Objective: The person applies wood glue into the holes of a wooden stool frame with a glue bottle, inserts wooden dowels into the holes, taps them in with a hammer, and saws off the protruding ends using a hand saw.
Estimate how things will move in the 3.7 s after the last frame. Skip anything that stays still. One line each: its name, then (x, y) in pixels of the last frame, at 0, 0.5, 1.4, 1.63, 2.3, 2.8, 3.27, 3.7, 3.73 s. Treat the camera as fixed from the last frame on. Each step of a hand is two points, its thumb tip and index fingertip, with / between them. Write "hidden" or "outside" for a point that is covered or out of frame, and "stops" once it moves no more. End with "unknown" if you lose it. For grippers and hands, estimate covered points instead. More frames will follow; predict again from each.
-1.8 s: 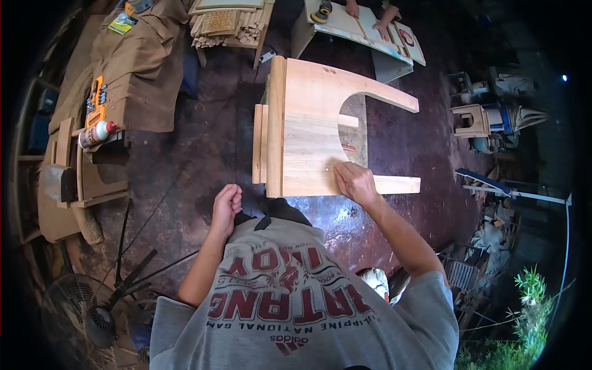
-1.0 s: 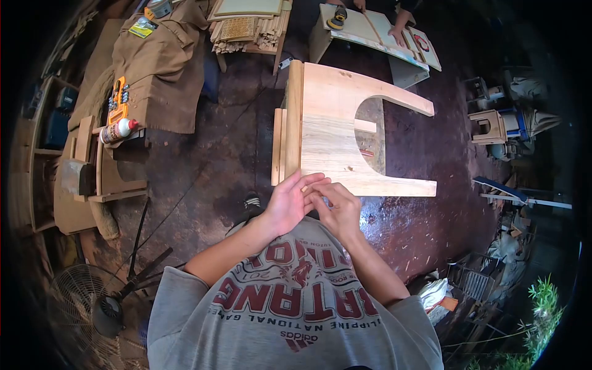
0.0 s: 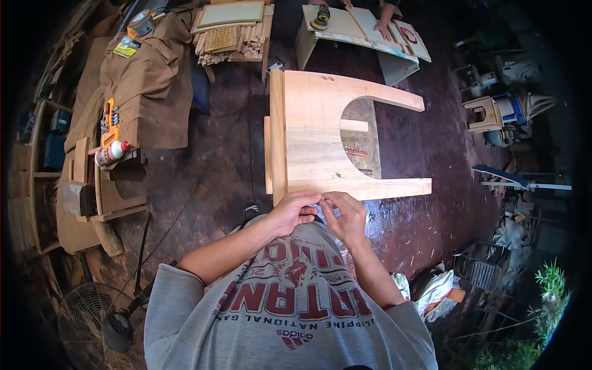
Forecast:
hammer with dark handle: hidden hidden hidden hidden (390, 153) (391, 139) (403, 153) (405, 243) (405, 249)
short wooden dowel: (322, 198) (334, 175) (334, 169) (337, 170) (332, 175) stops
left hand: (318, 192)/(320, 196) (309, 201)/(317, 204) (311, 210)/(315, 214) (321, 206)/(322, 206) (341, 168)/(337, 158) (338, 164)/(325, 156) (341, 164)/(333, 155) (326, 167)/(322, 156) (322, 166)/(319, 154)
right hand: (325, 198)/(325, 193) (334, 176)/(334, 173) (334, 183)/(335, 180) (338, 181)/(338, 178) (377, 228)/(377, 225) (365, 169)/(365, 162) (370, 188)/(368, 178) (385, 256)/(388, 256) (385, 259)/(388, 259)

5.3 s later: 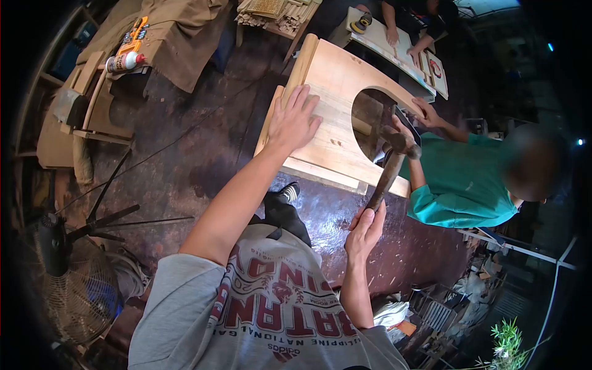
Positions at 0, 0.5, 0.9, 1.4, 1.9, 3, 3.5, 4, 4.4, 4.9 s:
hammer with dark handle: (388, 173) (364, 165) (356, 164) (344, 158) (354, 160) (411, 64) (406, 59) (406, 62) (397, 66) (394, 65)
right hand: (369, 206)/(373, 192) (355, 202)/(358, 193) (350, 202)/(356, 190) (343, 198)/(351, 186) (348, 199)/(357, 188) (399, 97)/(400, 89) (396, 95)/(397, 86) (397, 93)/(398, 86) (394, 95)/(395, 88) (391, 91)/(391, 85)

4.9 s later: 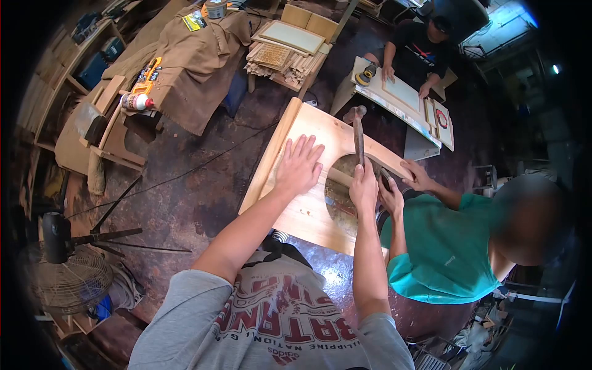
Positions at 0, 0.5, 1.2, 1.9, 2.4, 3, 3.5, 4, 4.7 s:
hammer with dark handle: (359, 138) (354, 134) (379, 170) (330, 225) (324, 219) stops
small hand saw with red-brown handle: hidden (335, 204) (335, 204) (335, 204) (334, 202) (395, 253) (376, 170) (356, 153) (358, 165)
left hand: (320, 162)/(321, 142) (322, 162)/(322, 143) (324, 165)/(326, 146) (331, 163)/(329, 146) (327, 165)/(329, 147) (327, 165)/(329, 147) (321, 163)/(320, 154) stops
right hand: (361, 164)/(364, 155) (357, 162)/(361, 150) (391, 198)/(390, 187) (346, 230)/(348, 223) (349, 214)/(353, 204) (391, 269)/(399, 267) (379, 198)/(380, 186) (366, 178)/(367, 162) (366, 191)/(368, 174)

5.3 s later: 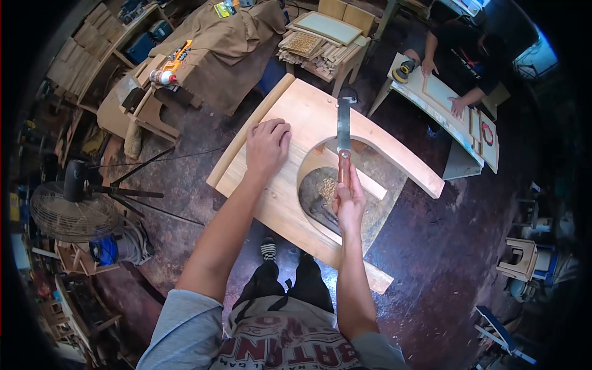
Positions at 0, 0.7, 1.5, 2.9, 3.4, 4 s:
left hand: (288, 132)/(288, 127) (286, 151)/(293, 142) (323, 236)/(319, 234) stops
right hand: (340, 181)/(352, 162) (339, 178)/(351, 159) (337, 177)/(349, 157) (339, 168)/(348, 152) (339, 179)/(347, 162) (338, 173)/(346, 155)

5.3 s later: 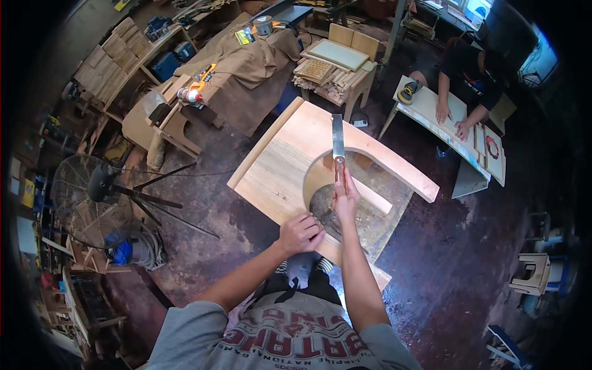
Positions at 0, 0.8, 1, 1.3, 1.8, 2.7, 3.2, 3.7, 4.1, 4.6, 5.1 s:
small hand saw with red-brown handle: (339, 157) (351, 160) (325, 208) (319, 212) (313, 237) (268, 238) (267, 235) (263, 238) (271, 231) (269, 237) (266, 241)
left hand: (322, 228)/(319, 227) (315, 237)/(315, 233) (319, 268)/(320, 263) (294, 284)/(292, 280) (289, 306)/(286, 304) (213, 299)/(212, 298) (210, 223)/(210, 212) (228, 197)/(223, 181) (308, 285)/(328, 257) (335, 276)/(346, 251) (335, 277)/(338, 249)
right hand: (337, 179)/(345, 164) (368, 191)/(375, 174) (349, 228)/(344, 212) (343, 231)/(335, 216) (326, 264)/(322, 243) (255, 262)/(274, 249) (255, 258)/(272, 247) (250, 261)/(267, 250) (257, 253)/(272, 244) (252, 264)/(267, 253) (252, 263)/(267, 253)

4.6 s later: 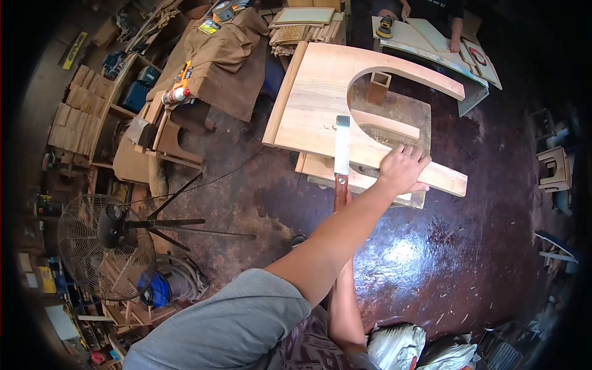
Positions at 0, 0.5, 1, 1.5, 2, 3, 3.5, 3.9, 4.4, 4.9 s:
small hand saw with red-brown handle: (341, 172) (342, 175) (341, 180) (340, 182) (341, 185) (343, 162) (346, 169) (333, 168) (331, 173) (332, 178)
right hand: (333, 214)/(344, 194) (336, 209)/(346, 192) (333, 211)/(341, 194) (326, 221)/(328, 208) (335, 238)/(333, 232) (336, 198)/(345, 175) (323, 212)/(330, 196) (326, 204)/(340, 186) (323, 205)/(336, 188) (324, 209)/(338, 189)

